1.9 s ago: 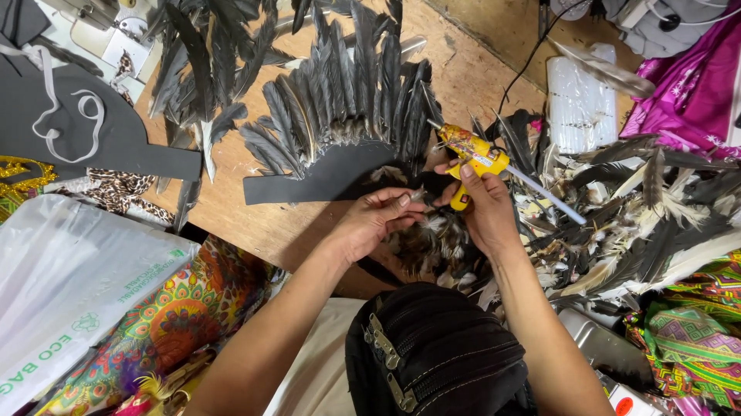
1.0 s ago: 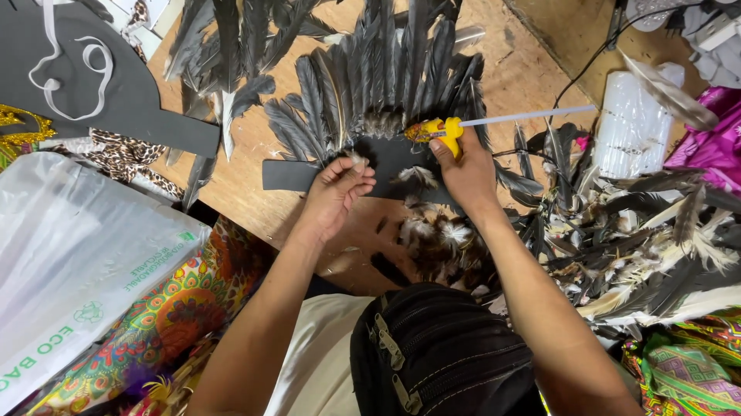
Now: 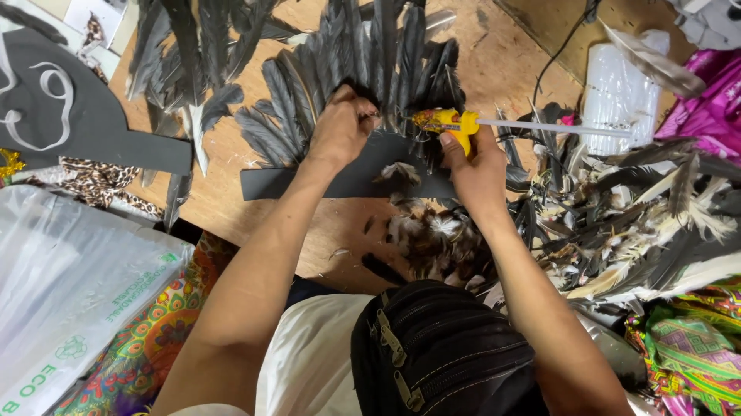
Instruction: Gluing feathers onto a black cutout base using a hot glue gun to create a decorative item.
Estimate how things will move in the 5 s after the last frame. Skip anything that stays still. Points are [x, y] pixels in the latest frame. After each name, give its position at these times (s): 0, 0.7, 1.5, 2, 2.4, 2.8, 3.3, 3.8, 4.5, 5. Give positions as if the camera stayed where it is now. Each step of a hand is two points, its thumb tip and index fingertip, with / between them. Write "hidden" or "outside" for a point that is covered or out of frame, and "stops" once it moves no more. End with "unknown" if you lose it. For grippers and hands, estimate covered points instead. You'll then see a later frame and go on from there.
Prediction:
yellow hot glue gun: [452, 124] [467, 128] [473, 133] [505, 158] [533, 182] [541, 201] [511, 201] [495, 202] [443, 147] [424, 129]
small fluffy grey-brown feather: hidden hidden hidden hidden hidden hidden [418, 207] [438, 220] [364, 184] [383, 126]
left hand: [374, 119]/[375, 115] [381, 112]/[370, 100] [364, 71]/[346, 77] [354, 119]/[353, 117] [411, 164]/[413, 155] [381, 204]/[375, 199] [428, 223]/[412, 199] [443, 226]/[440, 226] [366, 176]/[366, 172] [403, 134]/[414, 132]
right hand: [446, 135]/[456, 128] [459, 142]/[467, 136] [466, 146]/[472, 139] [502, 166]/[501, 166] [529, 190]/[530, 188] [538, 208]/[538, 206] [517, 211]/[505, 196] [499, 213]/[488, 194] [438, 154]/[443, 152] [412, 143]/[417, 136]

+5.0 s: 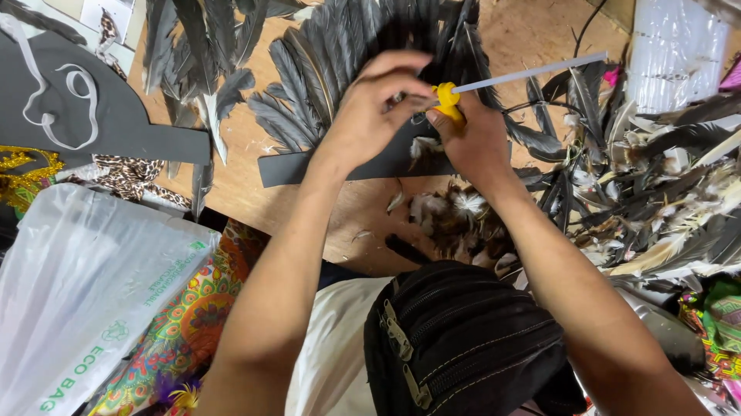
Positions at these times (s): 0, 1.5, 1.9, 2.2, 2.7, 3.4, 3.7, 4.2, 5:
yellow hot glue gun: [445, 99] [441, 91] [460, 81] [482, 80] [498, 87] [526, 97] [536, 100] [495, 93] [440, 90]
small fluffy grey-white feather: hidden hidden hidden hidden hidden [474, 134] [464, 124] [433, 147] [404, 92]
left hand: [421, 106]/[432, 103] [393, 92]/[394, 88] [402, 91]/[401, 84] [401, 96]/[401, 86] [403, 91]/[389, 72] [482, 151]/[474, 121] [458, 132]/[453, 122] [454, 165]/[455, 161] [403, 94]/[407, 90]
right hand: [432, 115]/[437, 108] [435, 103]/[447, 91] [453, 95]/[463, 85] [477, 93]/[484, 86] [493, 100]/[499, 89] [543, 91]/[518, 102] [555, 93]/[517, 111] [502, 95]/[485, 104] [432, 104]/[445, 96]

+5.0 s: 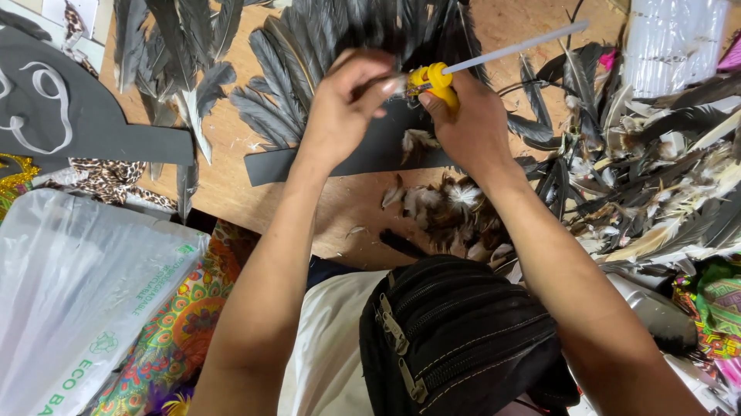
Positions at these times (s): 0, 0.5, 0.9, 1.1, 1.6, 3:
yellow hot glue gun: [432, 81] [456, 106] [439, 83] [433, 70] [466, 75] [562, 168]
small fluffy grey-white feather: [395, 86] [479, 95] [412, 34] [383, 74] [401, 90] [404, 89]
left hand: [393, 88]/[398, 83] [485, 97]/[490, 91] [406, 33]/[413, 26] [375, 72]/[379, 74] [396, 88]/[399, 82] [385, 196]/[372, 189]
right hand: [424, 97]/[437, 87] [442, 107]/[448, 121] [432, 98]/[445, 80] [428, 83]/[441, 74] [462, 92]/[471, 81] [558, 175]/[561, 173]

